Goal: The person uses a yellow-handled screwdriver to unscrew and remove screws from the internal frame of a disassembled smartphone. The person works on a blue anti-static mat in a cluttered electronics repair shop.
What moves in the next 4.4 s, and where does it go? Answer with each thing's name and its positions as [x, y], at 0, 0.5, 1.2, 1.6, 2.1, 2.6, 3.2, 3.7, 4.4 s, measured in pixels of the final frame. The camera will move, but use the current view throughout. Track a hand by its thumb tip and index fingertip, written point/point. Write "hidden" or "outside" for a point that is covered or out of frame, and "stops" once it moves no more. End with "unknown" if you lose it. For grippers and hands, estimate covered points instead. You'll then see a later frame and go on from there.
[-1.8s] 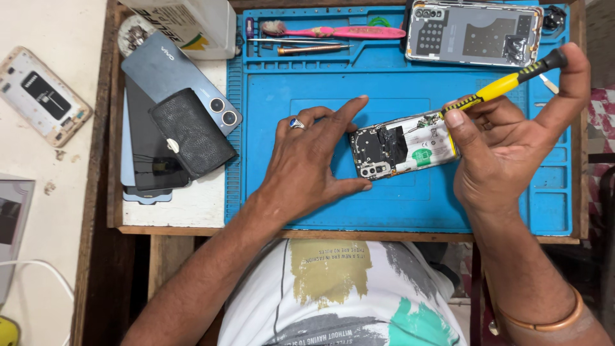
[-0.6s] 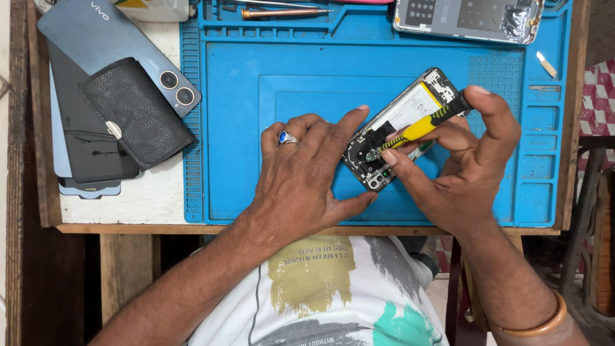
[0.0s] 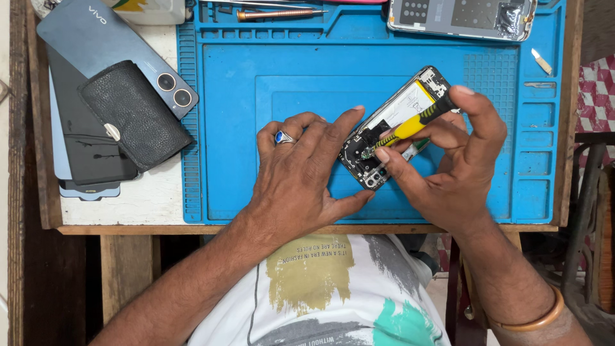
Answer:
yellow and black screwdriver: [409, 127] [387, 135] [388, 126] [385, 130] [388, 133] [386, 132] [390, 129] [395, 123] [387, 128]
right hand: [382, 149]/[450, 92] [360, 154]/[414, 107] [357, 150]/[418, 88] [366, 155]/[412, 92] [367, 150]/[410, 90] [363, 154]/[414, 92] [369, 153]/[419, 91] [361, 151]/[423, 84] [367, 149]/[421, 90]

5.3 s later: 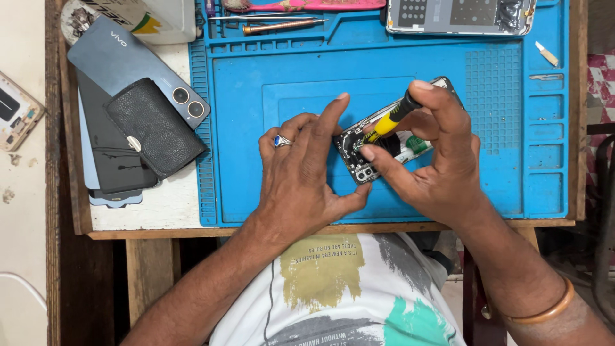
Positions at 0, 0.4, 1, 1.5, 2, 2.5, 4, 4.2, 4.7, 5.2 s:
yellow and black screwdriver: [386, 123] [388, 113] [386, 118] [399, 113] [394, 114] [377, 119] [385, 123] [386, 120] [409, 104] [418, 100]
left hand: [367, 189]/[342, 99] [363, 195]/[331, 138] [363, 191]/[333, 137] [363, 193]/[332, 137] [365, 193]/[333, 136] [359, 185]/[329, 129] [361, 196]/[338, 137] [363, 195]/[337, 136] [363, 195]/[342, 144] [337, 168]/[331, 162]
right hand: [368, 148]/[418, 88] [367, 137]/[411, 72] [368, 142]/[410, 80] [378, 136]/[433, 75] [374, 139]/[422, 72] [364, 144]/[399, 85] [373, 147]/[410, 78] [372, 146]/[411, 76] [385, 137]/[451, 62] [392, 132]/[470, 54]

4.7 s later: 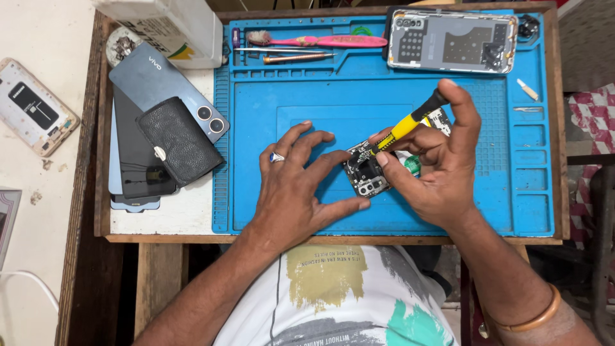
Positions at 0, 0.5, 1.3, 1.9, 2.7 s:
yellow and black screwdriver: [406, 126] [414, 123] [417, 132] [400, 154] [394, 155]
left hand: [363, 208]/[346, 160] [340, 182]/[334, 177] [366, 207]/[345, 153] stops
right hand: [384, 155]/[441, 91] [391, 150]/[458, 85] [398, 160]/[450, 95] [383, 173]/[425, 127] [373, 179]/[413, 126]

